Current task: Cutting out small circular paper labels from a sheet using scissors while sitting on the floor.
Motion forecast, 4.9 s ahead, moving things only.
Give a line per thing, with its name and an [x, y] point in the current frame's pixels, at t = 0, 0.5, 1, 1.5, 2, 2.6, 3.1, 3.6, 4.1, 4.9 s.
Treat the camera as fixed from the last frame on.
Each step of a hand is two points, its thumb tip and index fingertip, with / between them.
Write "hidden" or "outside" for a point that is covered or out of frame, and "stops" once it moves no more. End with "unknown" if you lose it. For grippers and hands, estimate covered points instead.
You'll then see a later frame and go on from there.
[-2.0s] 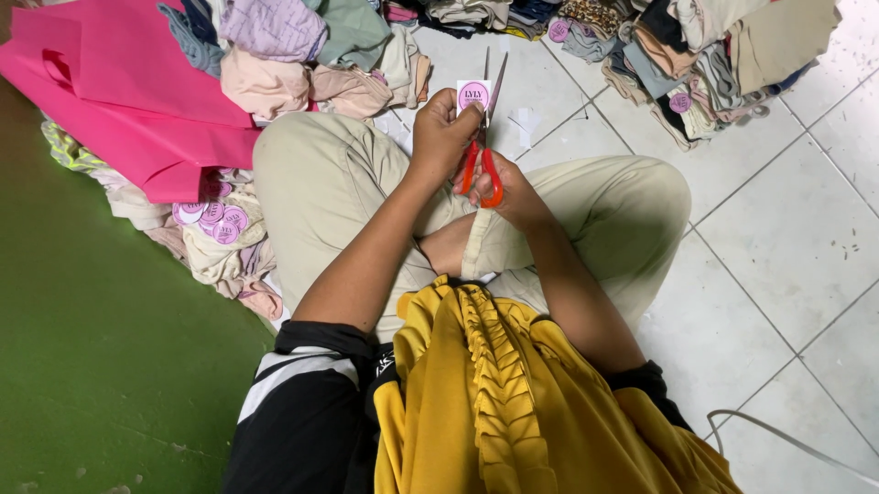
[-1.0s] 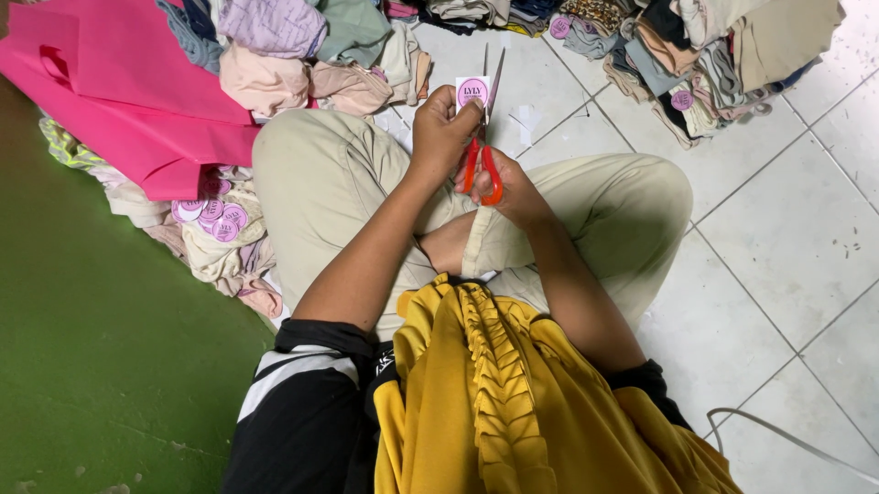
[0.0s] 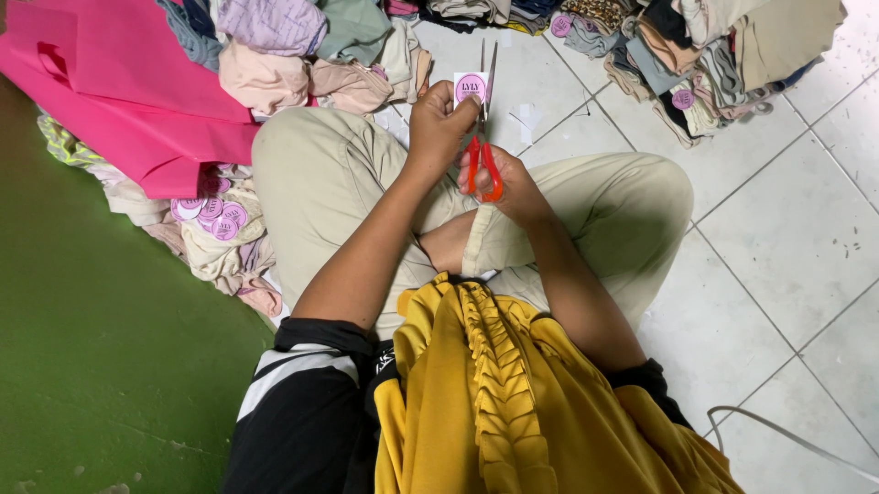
red-handled scissors: [483, 126] [484, 125] [483, 126] [483, 102] [479, 64] [479, 81] [476, 85] [475, 83] [476, 84] [472, 93]
pink round paper label: [470, 89] [473, 88] [468, 88] [470, 59] [460, 28] [462, 45] [461, 45] [457, 45] [452, 48] [445, 52]
left hand: [474, 99]/[463, 113] [476, 98]/[467, 114] [472, 98]/[464, 110] [480, 62]/[474, 75] [468, 34]/[457, 50] [467, 57]/[456, 69] [467, 54]/[456, 68] [462, 57]/[451, 69] [457, 58]/[449, 68] [450, 60]/[427, 70]
right hand: [479, 170]/[462, 164] [480, 167]/[464, 164] [476, 169]/[463, 167] [466, 148]/[467, 145] [480, 104]/[457, 110] [477, 120]/[456, 122] [473, 131]/[458, 127] [468, 121]/[459, 127] [477, 124]/[462, 131] [472, 139]/[467, 138]

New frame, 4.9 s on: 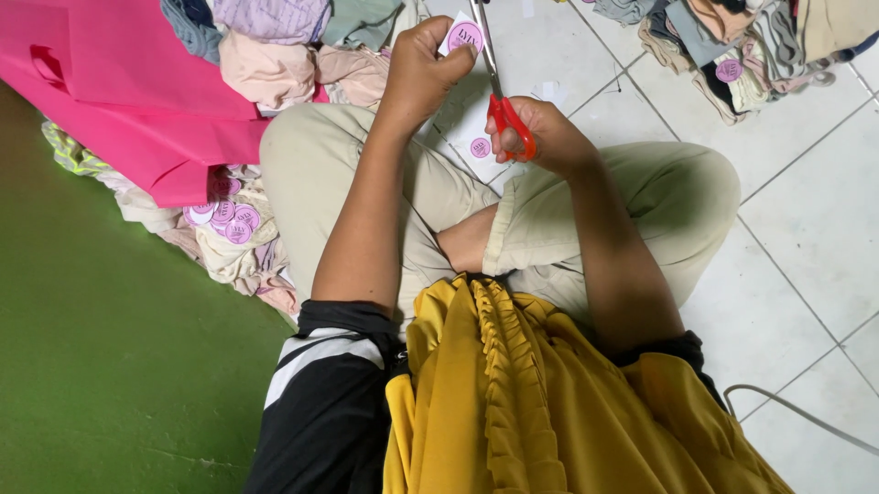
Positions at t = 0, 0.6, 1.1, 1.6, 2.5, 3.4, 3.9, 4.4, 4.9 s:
red-handled scissors: [496, 84] [491, 89] [491, 93] [494, 100] [588, 146] [603, 181] [650, 210] [725, 248] [704, 241]
pink round paper label: [464, 38] [456, 46] [452, 53] [456, 61] [561, 134] [539, 164] [548, 280] [567, 349] [545, 324]
left hand: [470, 46]/[444, 61] [457, 60]/[439, 68] [453, 65]/[426, 70] [455, 73]/[437, 79] [564, 145]/[549, 156] [549, 190]/[545, 193] [555, 297]/[542, 304] [578, 368]/[562, 368] [557, 343]/[545, 340]
right hand: [496, 137]/[490, 133] [496, 144]/[492, 139] [496, 146]/[495, 142] [499, 153]/[502, 149] [570, 180]/[546, 180] [559, 179]/[547, 197] [598, 217]/[595, 216] [654, 254]/[663, 244] [645, 239]/[649, 239]

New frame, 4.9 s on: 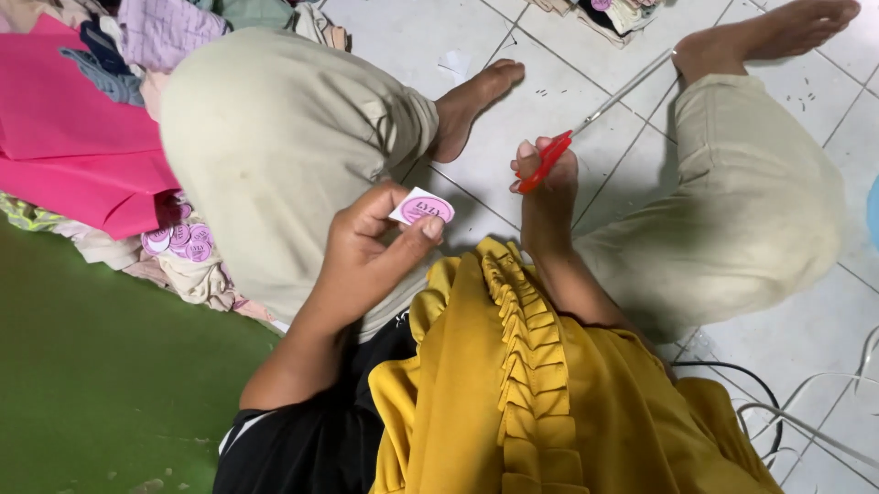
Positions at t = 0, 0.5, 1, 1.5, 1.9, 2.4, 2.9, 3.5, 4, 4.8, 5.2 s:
red-handled scissors: [577, 130] [450, 89] [395, 57] [393, 70] [393, 60] [388, 64] [406, 68] [423, 102] stops
pink round paper label: [424, 210] [378, 91] [349, 58] [360, 47] [353, 30] [346, 16] [376, 48] [405, 74] stops
left hand: [438, 222]/[431, 224] [385, 97]/[382, 99] [350, 62]/[355, 68] [354, 46]/[363, 50] [356, 30]/[355, 46] [348, 18]/[341, 38] [379, 52]/[366, 65] [406, 81]/[390, 94] [407, 82]/[405, 89] stops
right hand: [526, 142]/[539, 147] [421, 117]/[435, 118] [379, 90]/[386, 79] [382, 102]/[397, 102] [392, 96]/[400, 98] [392, 94]/[401, 102] [394, 102]/[404, 104] [421, 133]/[416, 135] stops

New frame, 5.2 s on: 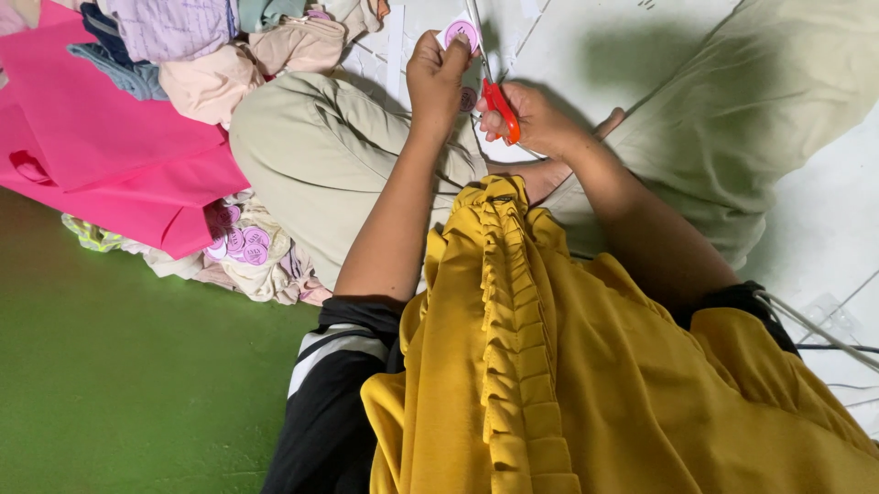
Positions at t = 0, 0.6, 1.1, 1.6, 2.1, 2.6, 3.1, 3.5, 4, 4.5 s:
pink round paper label: [460, 36] [460, 37] [457, 39] [456, 38] [452, 39] [449, 45] [449, 32] [453, 30] [456, 36] [476, 44]
left hand: [461, 41]/[462, 53] [462, 41]/[459, 59] [460, 42]/[438, 66] [458, 40]/[445, 63] [455, 43]/[429, 66] [454, 45]/[432, 66] [459, 39]/[465, 37] [465, 34]/[464, 49] [465, 41]/[462, 54] [486, 51]/[483, 62]
right hand: [484, 114]/[481, 112] [488, 113]/[486, 113] [493, 118]/[490, 117] [490, 114]/[490, 116] [492, 118]/[492, 119] [491, 120]/[505, 129] [485, 120]/[491, 123] [477, 127]/[490, 126] [479, 128]/[489, 125] [489, 122]/[501, 120]

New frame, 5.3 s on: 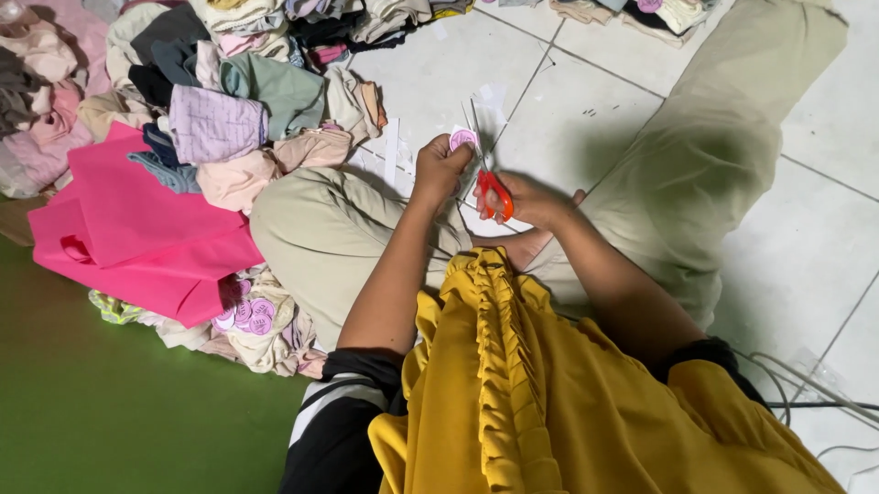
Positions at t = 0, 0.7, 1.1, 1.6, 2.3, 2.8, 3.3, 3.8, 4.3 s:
pink round paper label: [463, 140] [456, 140] [454, 141] [452, 140] [447, 139] [444, 141] [442, 142] [441, 135] [447, 137]
left hand: [468, 148]/[465, 157] [463, 147]/[456, 157] [461, 147]/[457, 156] [459, 147]/[448, 158] [452, 141]/[446, 155] [451, 145]/[443, 154] [449, 148]/[446, 154] [450, 142]/[448, 142] [454, 146]/[448, 152]

